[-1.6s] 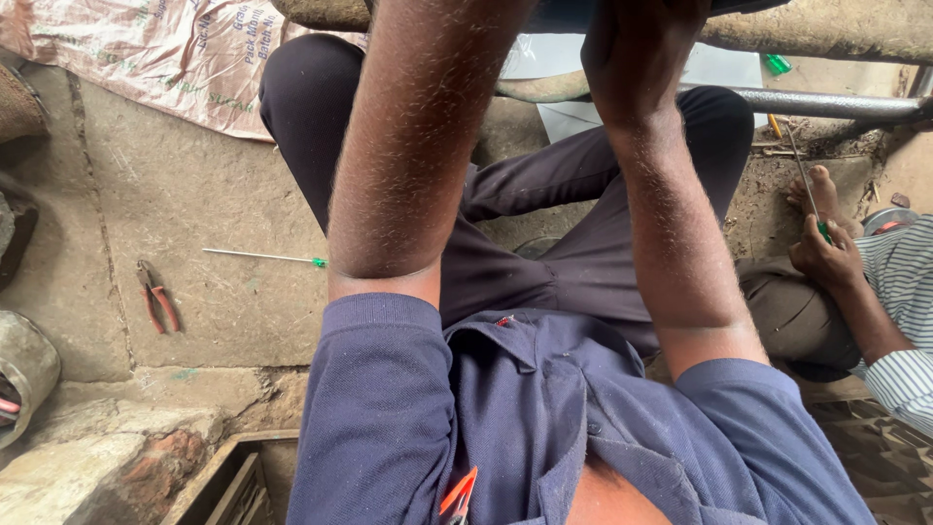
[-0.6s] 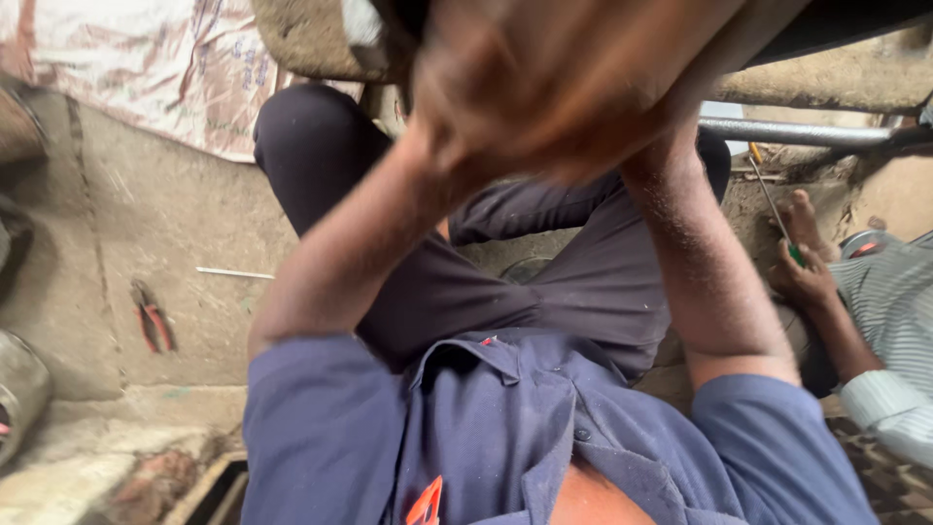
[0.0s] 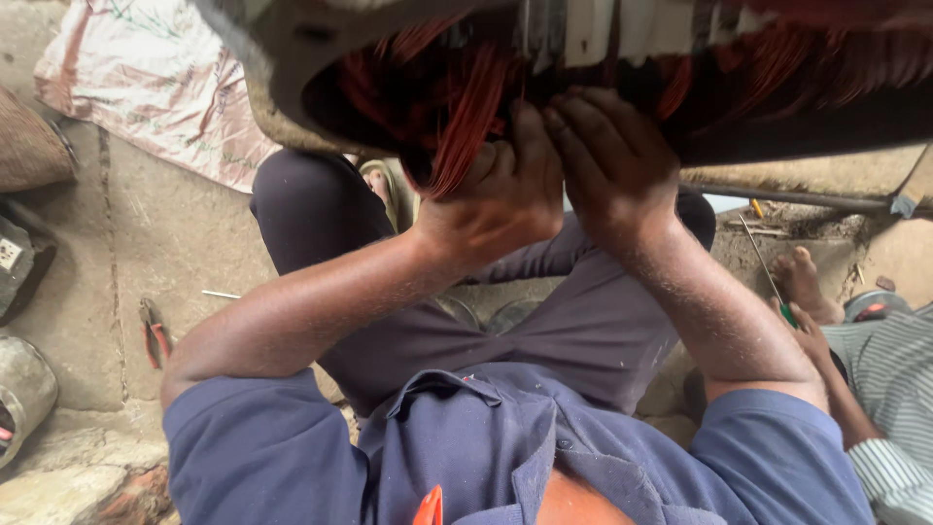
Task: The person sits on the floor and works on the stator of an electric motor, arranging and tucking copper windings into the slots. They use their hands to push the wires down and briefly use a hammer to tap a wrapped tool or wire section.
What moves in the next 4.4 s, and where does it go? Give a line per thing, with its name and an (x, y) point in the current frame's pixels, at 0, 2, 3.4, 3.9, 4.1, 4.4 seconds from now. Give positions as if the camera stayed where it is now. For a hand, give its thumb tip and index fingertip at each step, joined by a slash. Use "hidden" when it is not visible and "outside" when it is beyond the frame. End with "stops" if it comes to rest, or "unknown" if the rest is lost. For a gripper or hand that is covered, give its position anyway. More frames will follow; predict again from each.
left hand: (531, 158)/(527, 120) (523, 129)/(534, 120) (510, 115)/(537, 91) (507, 116)/(528, 97) (511, 122)/(524, 117) (516, 121)/(522, 114)
right hand: (559, 134)/(555, 111) (590, 134)/(568, 112) (582, 115)/(558, 95) unknown

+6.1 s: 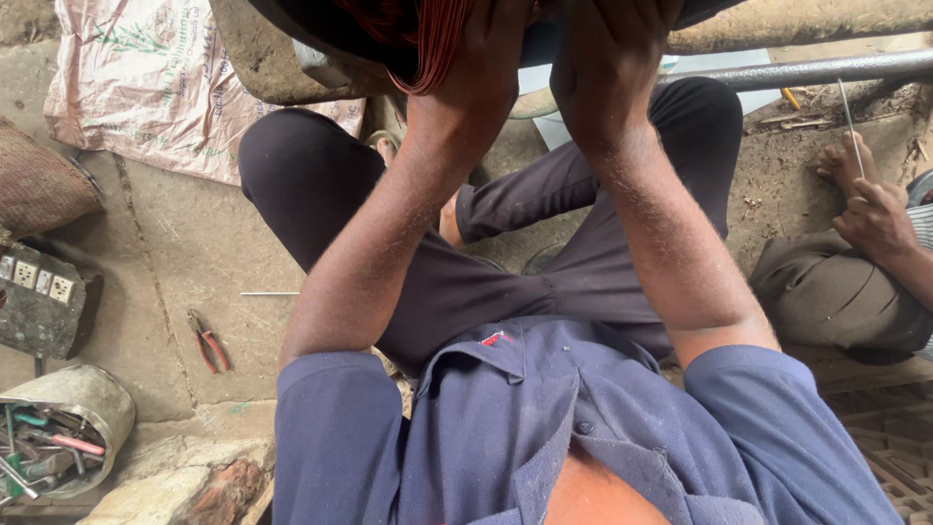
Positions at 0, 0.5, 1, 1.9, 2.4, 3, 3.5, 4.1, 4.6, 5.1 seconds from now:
copper wire coil bundle: (437, 42) (433, 50) (444, 40) (459, 28) (456, 35) (457, 47) (456, 49) (468, 47) (449, 24) (457, 31)
left hand: (503, 19)/outside (487, 33)/(507, 19) (504, 27)/(521, 6) (535, 55)/outside (555, 49)/outside (518, 49)/(520, 6) (528, 38)/(537, 5) (529, 52)/(536, 18) (539, 31)/outside (553, 27)/outside

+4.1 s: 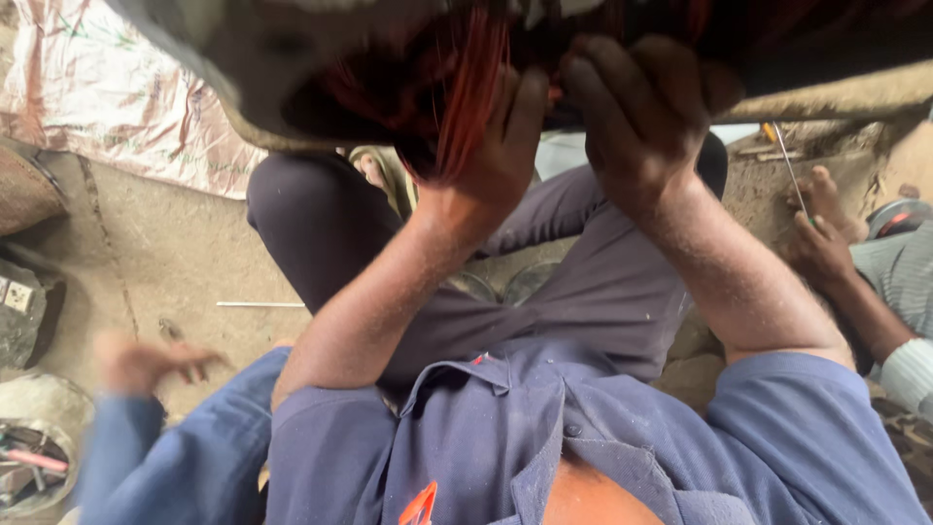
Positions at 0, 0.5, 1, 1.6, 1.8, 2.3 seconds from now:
copper wire coil bundle: (469, 90) (452, 67) (459, 74) (464, 84) (466, 86) (481, 70)
left hand: (527, 95)/(535, 66) (536, 76)/(532, 40) (550, 74)/(546, 48) (557, 73)/(552, 49) (557, 79)/(553, 53) (561, 85)/(559, 54)
right hand: (583, 85)/(575, 64) (577, 74)/(561, 33) (566, 81)/(557, 43) (573, 84)/(563, 37) (586, 85)/(575, 50) (579, 66)/(588, 48)

